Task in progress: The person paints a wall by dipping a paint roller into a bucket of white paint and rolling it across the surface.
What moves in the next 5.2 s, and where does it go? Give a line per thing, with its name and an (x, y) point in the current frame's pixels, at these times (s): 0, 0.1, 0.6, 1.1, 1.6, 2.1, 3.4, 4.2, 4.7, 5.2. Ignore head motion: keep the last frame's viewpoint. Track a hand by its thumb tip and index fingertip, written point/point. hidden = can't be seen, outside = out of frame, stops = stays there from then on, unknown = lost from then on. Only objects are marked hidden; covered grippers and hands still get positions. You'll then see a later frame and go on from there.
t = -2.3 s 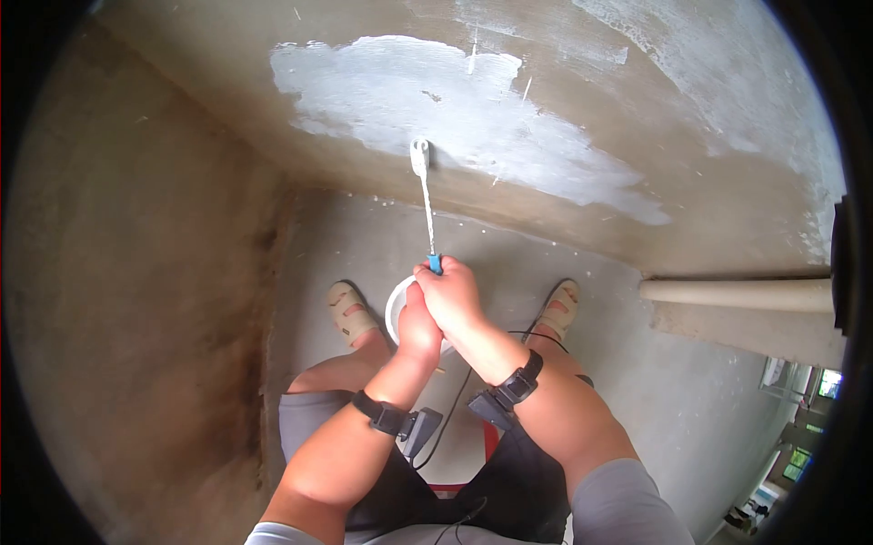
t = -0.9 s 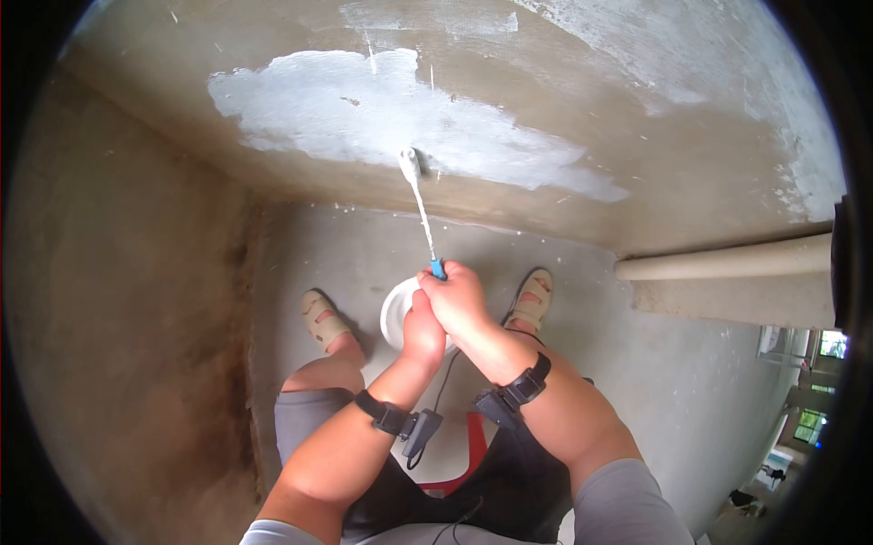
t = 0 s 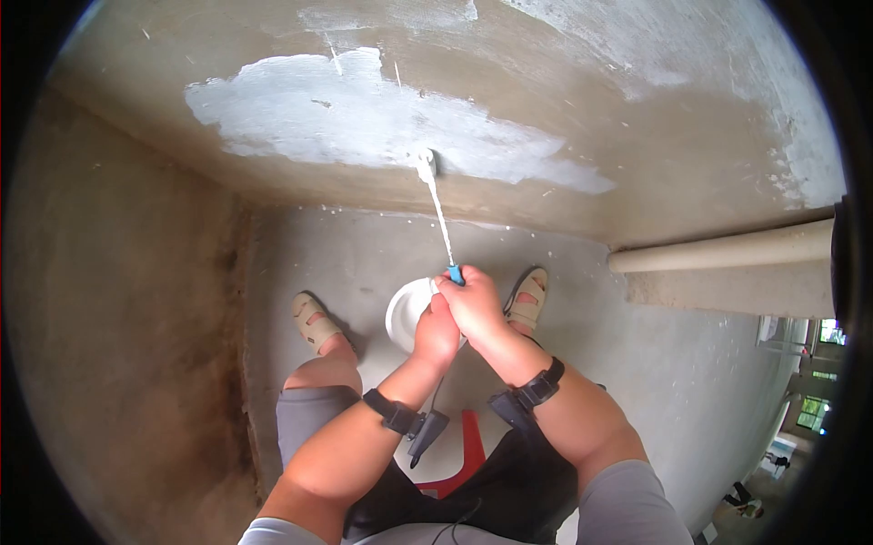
paint roller with blue handle: (442, 223) (446, 225) (449, 226) (445, 225) (430, 223) (373, 217) (543, 280) (435, 340) (423, 329) (417, 337)
white paint bucket: (416, 316) (420, 317) (427, 316) (417, 316) (412, 314) (374, 311) (435, 318) (372, 317) (391, 323) (384, 310)
left hand: (438, 288)/(460, 301) (444, 290)/(465, 303) (445, 288)/(465, 302) (439, 289)/(461, 301) (423, 287)/(448, 299) (381, 276)/(407, 289) (432, 289)/(441, 306) (363, 283)/(377, 302) (379, 290)/(381, 310) (367, 286)/(380, 303)
right hand: (439, 279)/(442, 280) (443, 280)/(448, 281) (446, 278)/(448, 281) (441, 279)/(443, 281) (428, 276)/(429, 280) (378, 261)/(379, 271) (525, 303)/(525, 317) (459, 390)/(472, 378) (437, 373)/(450, 373) (438, 378)/(448, 371)

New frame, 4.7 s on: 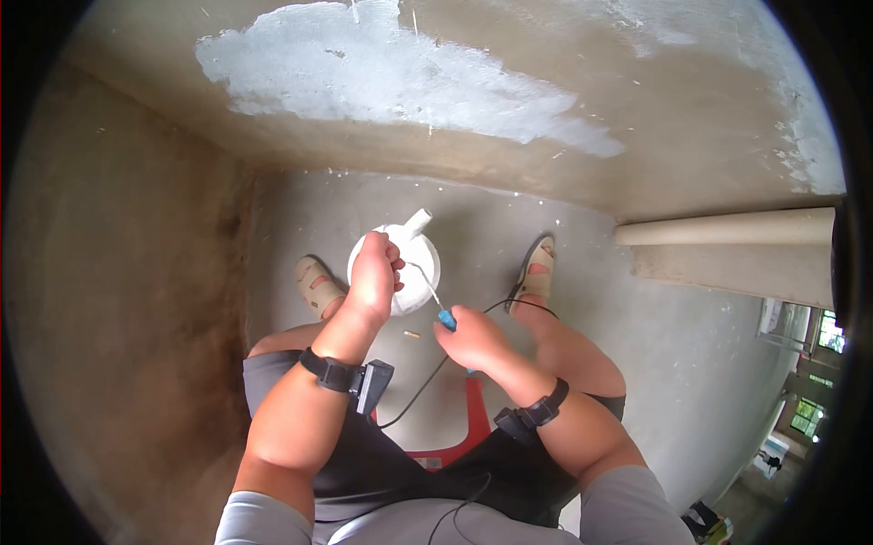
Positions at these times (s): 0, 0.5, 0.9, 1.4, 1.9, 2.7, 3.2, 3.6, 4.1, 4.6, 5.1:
paint roller with blue handle: (428, 282) (423, 291) (424, 295) (426, 294) (433, 285) (446, 287) (446, 283) (443, 285) (445, 276) (443, 282) (442, 273)
white paint bucket: (397, 270) (390, 258) (393, 263) (398, 255) (399, 255) (415, 257) (423, 256) (414, 256) (423, 256) (414, 254) (429, 253)
left hand: (385, 236)/(387, 257) (373, 233)/(386, 250) (372, 232)/(382, 250) (370, 229)/(381, 245) (366, 220)/(372, 242) (397, 228)/(399, 253) (406, 228)/(405, 256) (402, 228)/(400, 256) (406, 231)/(404, 258) (398, 228)/(402, 256) (406, 228)/(411, 262)
right hand: (442, 328)/(455, 329) (443, 333)/(453, 327) (433, 342)/(446, 341) (440, 332)/(445, 323) (441, 315)/(439, 318) (454, 295)/(447, 306) (454, 291)/(445, 301) (455, 293)/(446, 305) (453, 283)/(442, 295) (451, 289)/(441, 300) (449, 277)/(437, 286)

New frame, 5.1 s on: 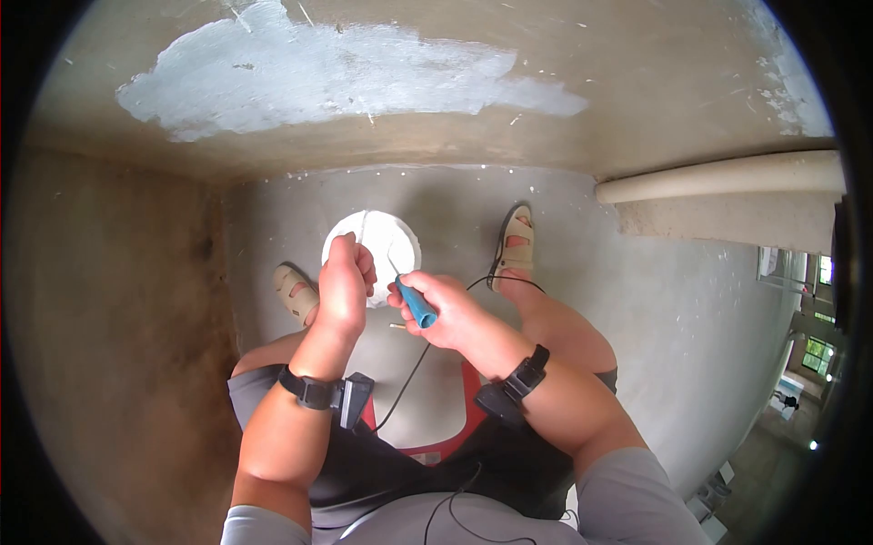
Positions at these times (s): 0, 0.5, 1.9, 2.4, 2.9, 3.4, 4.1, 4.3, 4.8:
left hand: (346, 235)/(356, 271) (337, 235)/(349, 271) (329, 232)/(342, 259) (323, 231)/(337, 255) (314, 228)/(331, 249) (325, 223)/(341, 247) (315, 223)/(332, 248) unknown
right hand: (404, 278)/(394, 288) (396, 289)/(388, 300) (392, 292)/(383, 302) (390, 306)/(387, 310) (400, 304)/(399, 299) (403, 304)/(403, 297) (400, 307)/(398, 299) (399, 307)/(397, 296) (401, 300)/(395, 291)

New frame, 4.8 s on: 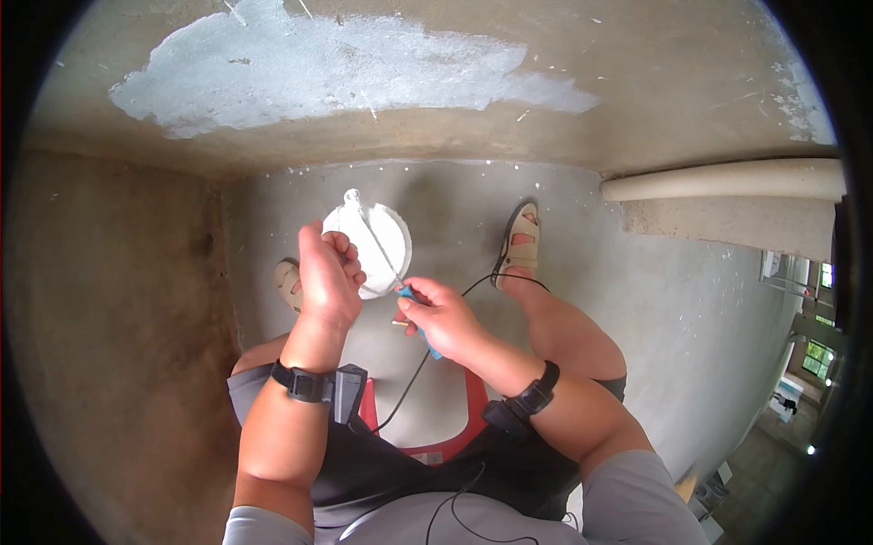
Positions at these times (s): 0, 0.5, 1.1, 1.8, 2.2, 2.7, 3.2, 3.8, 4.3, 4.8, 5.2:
paint roller with blue handle: (391, 270) (385, 243) (356, 210) (276, 151) (245, 159) (147, 171) (154, 189) (138, 180) (115, 193) (92, 212) (111, 207)
white paint bucket: (367, 251) (359, 258) (331, 274) (327, 303) (299, 285) (250, 313) (256, 313) (227, 307) (212, 301) (181, 300) (191, 301)
left hand: (318, 222)/(336, 248) (317, 227)/(335, 253) (318, 235)/(341, 255) (334, 259)/(370, 274) (315, 245)/(347, 266) (275, 268)/(297, 288) (276, 285)/(300, 291) (221, 252)/(256, 271) (189, 245)/(234, 262) (153, 258)/(190, 254) (164, 262)/(198, 256)
right hand: (400, 300)/(394, 290) (402, 287)/(390, 277) (393, 268)/(357, 260) (310, 236)/(285, 218) (277, 256)/(265, 234) (182, 245)/(193, 222) (182, 241)/(197, 227) (158, 217)/(169, 210) (136, 223)/(144, 229) (111, 233)/(115, 239) (131, 233)/(136, 239)

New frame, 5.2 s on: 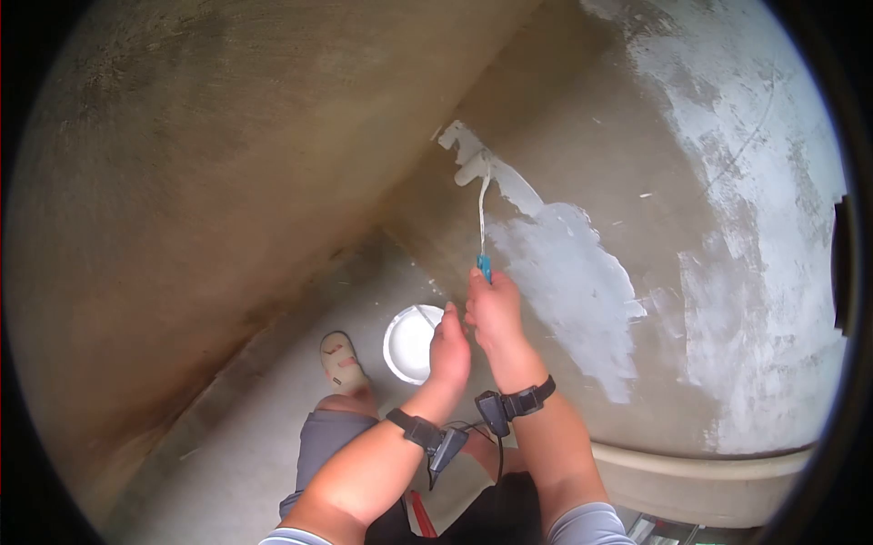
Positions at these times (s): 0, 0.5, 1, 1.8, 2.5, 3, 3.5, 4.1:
paint roller with blue handle: (482, 229) (531, 293) (483, 249) (451, 213) (530, 313) (539, 327) (515, 305) (460, 244)
white paint bucket: (419, 345) (435, 376) (420, 360) (401, 350) (428, 372) (470, 391) (454, 383) (432, 336)
left hand: (447, 307)/(466, 331) (474, 339)/(479, 358) (458, 321)/(475, 339) (431, 311)/(452, 336) (460, 334)/(473, 357) (490, 363)/(491, 375) (479, 354)/(490, 366) (428, 306)/(451, 309)
right hand: (473, 269)/(476, 282) (519, 336)/(518, 345) (474, 285)/(477, 298) (444, 246)/(447, 259) (519, 348)/(515, 353) (528, 356)/(525, 362) (503, 336)/(495, 337) (456, 276)/(448, 281)

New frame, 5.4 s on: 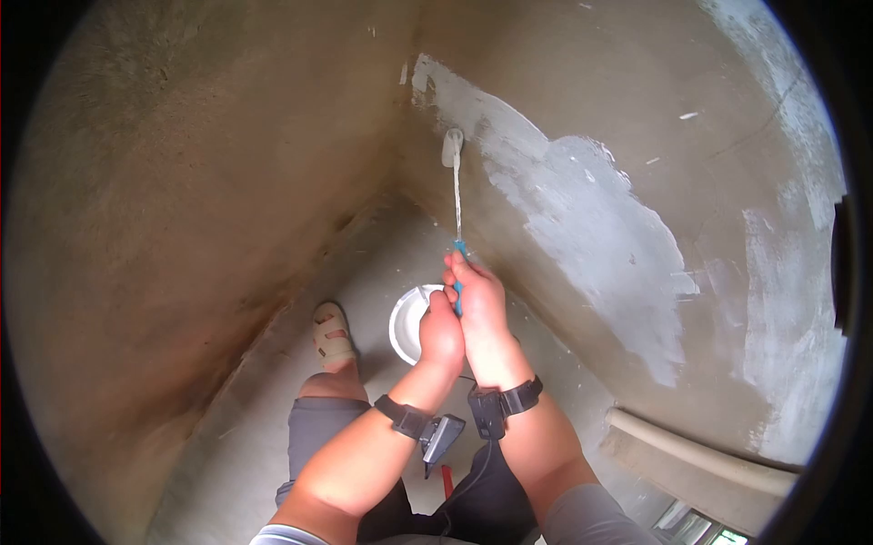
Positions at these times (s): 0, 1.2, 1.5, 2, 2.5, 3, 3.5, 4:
paint roller with blue handle: (457, 214) (460, 217) (430, 181) (418, 162) (443, 187) (490, 223) (506, 245) (505, 245)
white paint bucket: (426, 326) (407, 313) (387, 278) (404, 259) (415, 280) (447, 318) (471, 344) (476, 362)
left hand: (437, 291)/(459, 298) (428, 288)/(448, 298) (410, 257)/(430, 264) (407, 232)/(430, 235) (426, 255)/(451, 264) (486, 295)/(481, 323) (458, 513)/(493, 416) (501, 516)/(517, 431)
right hand: (456, 253)/(447, 262) (442, 265)/(442, 280) (421, 227)/(425, 244) (418, 196)/(423, 221) (441, 226)/(439, 245) (498, 256)/(495, 271) (512, 278)/(507, 291) (511, 278)/(505, 290)

